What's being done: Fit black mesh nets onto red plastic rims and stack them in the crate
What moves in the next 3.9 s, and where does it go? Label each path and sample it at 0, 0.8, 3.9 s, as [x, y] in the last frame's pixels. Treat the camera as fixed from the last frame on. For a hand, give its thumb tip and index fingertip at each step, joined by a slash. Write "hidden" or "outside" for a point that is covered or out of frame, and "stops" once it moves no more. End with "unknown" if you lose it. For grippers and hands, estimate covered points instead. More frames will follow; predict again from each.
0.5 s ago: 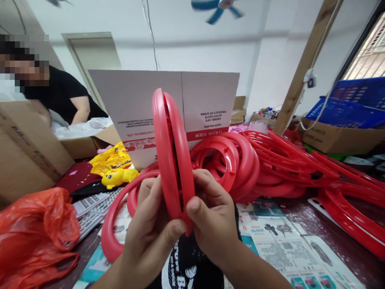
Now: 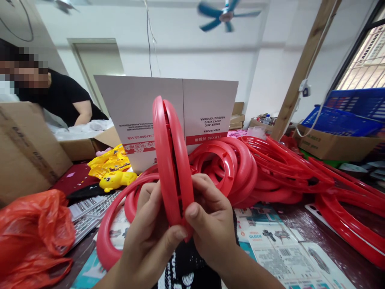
left hand: [181, 218]/[178, 179] [182, 219]/[183, 186] unknown
right hand: [185, 207]/[183, 171] [174, 212]/[180, 178] unknown

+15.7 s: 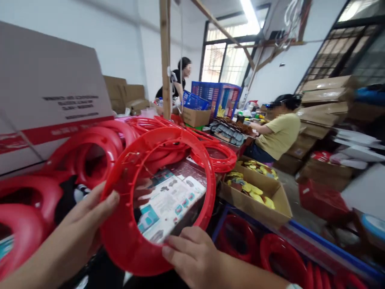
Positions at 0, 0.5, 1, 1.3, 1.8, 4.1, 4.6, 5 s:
red plastic rim half: [159, 199] [105, 249] [105, 254] [89, 254] [82, 259] [60, 173] [26, 199] outside
left hand: [127, 192]/[132, 179] [59, 199]/[82, 209] [73, 215]/[89, 206] [59, 218]/[80, 205] [54, 223]/[68, 206] unknown
right hand: [174, 263]/[164, 251] outside/[113, 273] [80, 213]/[74, 220] [71, 217]/[77, 223] [71, 210]/[82, 211] [63, 235]/[49, 231] unknown

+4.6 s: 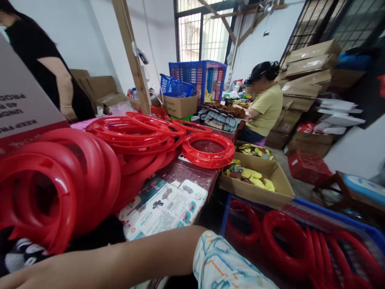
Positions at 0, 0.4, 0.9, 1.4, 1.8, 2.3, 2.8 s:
thin light-string wire: hidden outside outside outside outside outside [47, 216]

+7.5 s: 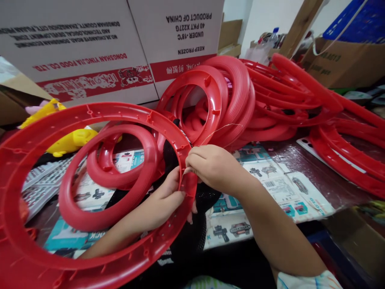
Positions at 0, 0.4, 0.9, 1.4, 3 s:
red plastic rim half: [93, 195] [96, 190] [91, 188] [91, 196] [113, 217]
thin light-string wire: [220, 129] [221, 131] [219, 135] [220, 135] [206, 127]
left hand: [188, 192]/[192, 170] [192, 203]/[194, 176] [187, 184]/[189, 179] [195, 185]/[192, 175] unknown
right hand: [189, 164]/[189, 168] [193, 167]/[189, 173] [187, 173]/[191, 178] [185, 177]/[187, 179] [184, 173]/[187, 175]

